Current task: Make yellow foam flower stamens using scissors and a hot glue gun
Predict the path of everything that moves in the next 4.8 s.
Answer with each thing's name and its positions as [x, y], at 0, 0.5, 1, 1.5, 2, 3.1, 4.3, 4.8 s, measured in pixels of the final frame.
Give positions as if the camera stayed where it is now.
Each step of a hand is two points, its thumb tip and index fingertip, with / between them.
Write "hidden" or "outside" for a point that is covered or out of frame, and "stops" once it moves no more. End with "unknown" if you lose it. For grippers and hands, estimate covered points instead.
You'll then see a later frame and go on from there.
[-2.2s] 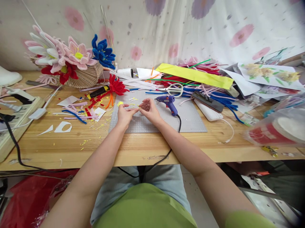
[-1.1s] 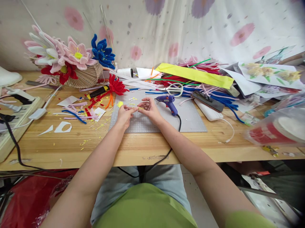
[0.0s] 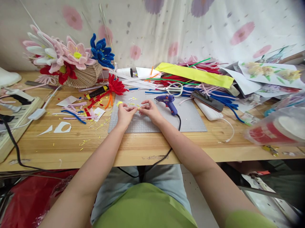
white-handled scissors: [172, 89] [172, 89] [172, 89] [172, 89] [172, 89] [172, 89] [174, 82] [140, 96]
small yellow foam strip: [139, 108] [139, 107] [139, 107] [139, 108] [139, 108] [136, 106] [134, 98] [123, 95]
thin white stamen stem: [137, 110] [137, 110] [137, 110] hidden hidden [132, 106] [131, 101] [123, 98]
left hand: [138, 108]/[127, 105] [139, 107]/[128, 105] [137, 107]/[126, 104] [138, 108]/[127, 106] [137, 109]/[128, 107] [133, 105]/[123, 105] [131, 100]/[128, 101] [123, 99]/[120, 98]
right hand: [138, 109]/[143, 104] [138, 109]/[144, 103] [139, 108]/[144, 103] [138, 109]/[143, 103] [137, 111]/[141, 104] [140, 111]/[142, 107] [178, 86]/[177, 80] [137, 102]/[144, 99]

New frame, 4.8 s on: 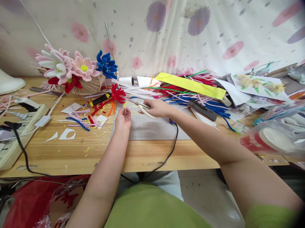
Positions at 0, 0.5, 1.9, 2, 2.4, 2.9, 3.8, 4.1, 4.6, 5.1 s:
purple hot glue gun: [167, 111] [167, 111] [167, 111] [167, 111] [167, 111] [166, 110] [152, 116] stops
white-handled scissors: [142, 108] [145, 118] [168, 87] [170, 93] [167, 101] [169, 106] stops
small yellow foam strip: [126, 105] [126, 107] [151, 115] stops
thin white stamen stem: [125, 108] [126, 109] [133, 108] [133, 108] [135, 113] [135, 115] stops
left hand: [125, 108]/[123, 108] [126, 110]/[124, 110] [130, 108]/[127, 108] [131, 109]/[127, 110] [133, 113]/[125, 115] [135, 115]/[125, 115] stops
right hand: [139, 113]/[146, 109] [140, 122]/[147, 120] [159, 93]/[165, 95] [164, 98]/[169, 96] [167, 106]/[166, 101] [159, 113]/[162, 111] [148, 121]/[147, 119] stops

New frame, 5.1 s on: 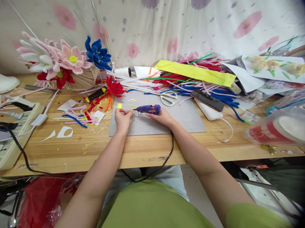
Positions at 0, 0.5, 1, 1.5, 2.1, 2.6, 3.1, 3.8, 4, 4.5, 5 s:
purple hot glue gun: [151, 110] [150, 110] [150, 111] [150, 111] [151, 109] [156, 105] [161, 99] stops
right hand: [146, 115]/[145, 111] [146, 115]/[145, 112] [146, 116]/[145, 113] [146, 116]/[145, 113] [147, 114]/[146, 112] [151, 109]/[151, 108] [154, 103]/[157, 103] [137, 112]/[139, 103] [134, 112]/[135, 105] [136, 112]/[139, 108] [136, 115]/[138, 108]

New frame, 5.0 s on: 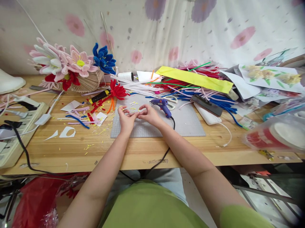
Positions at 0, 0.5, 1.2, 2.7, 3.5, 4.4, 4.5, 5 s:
thin white stamen stem: hidden hidden hidden hidden [103, 105] [139, 118] [140, 118] [139, 121]
left hand: [139, 113]/[126, 107] [139, 114]/[127, 108] [133, 108]/[126, 92] [107, 108]/[104, 107] [102, 107]/[96, 101] [138, 120]/[136, 116] [137, 120]/[136, 116] [120, 112]/[118, 104]
right hand: [138, 117]/[140, 111] [138, 118]/[140, 112] [161, 119]/[160, 117] [170, 105]/[171, 109] [171, 106]/[173, 106] [140, 118]/[142, 112] [141, 116]/[144, 111] [143, 121]/[141, 116]

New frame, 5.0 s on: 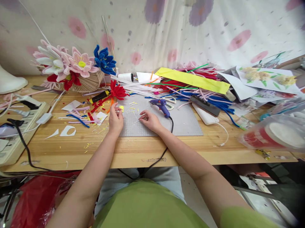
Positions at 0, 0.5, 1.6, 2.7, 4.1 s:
left hand: [120, 111]/[118, 104] [137, 120]/[137, 110] [139, 120]/[134, 110] [129, 117]/[127, 110] [133, 117]/[131, 111]
right hand: [142, 120]/[141, 116] [145, 118]/[143, 114] [143, 118]/[143, 114] [147, 114]/[148, 110] [157, 105]/[158, 108]

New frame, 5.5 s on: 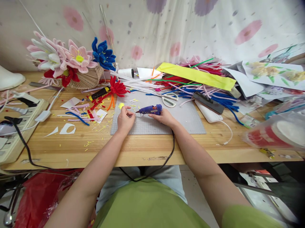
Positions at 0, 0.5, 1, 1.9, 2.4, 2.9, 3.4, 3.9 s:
purple hot glue gun: [152, 110] [154, 109] [162, 101] stops
small yellow foam strip: [150, 112] [150, 112] [150, 112] [150, 112] [149, 112] [142, 110] [138, 110] [137, 110]
right hand: [148, 115]/[149, 114] [150, 113]/[151, 112] [157, 105]/[161, 104] [152, 112]/[148, 108] [150, 113]/[147, 108] [142, 110]/[146, 107] [138, 111]/[143, 108] [137, 111]/[142, 108]

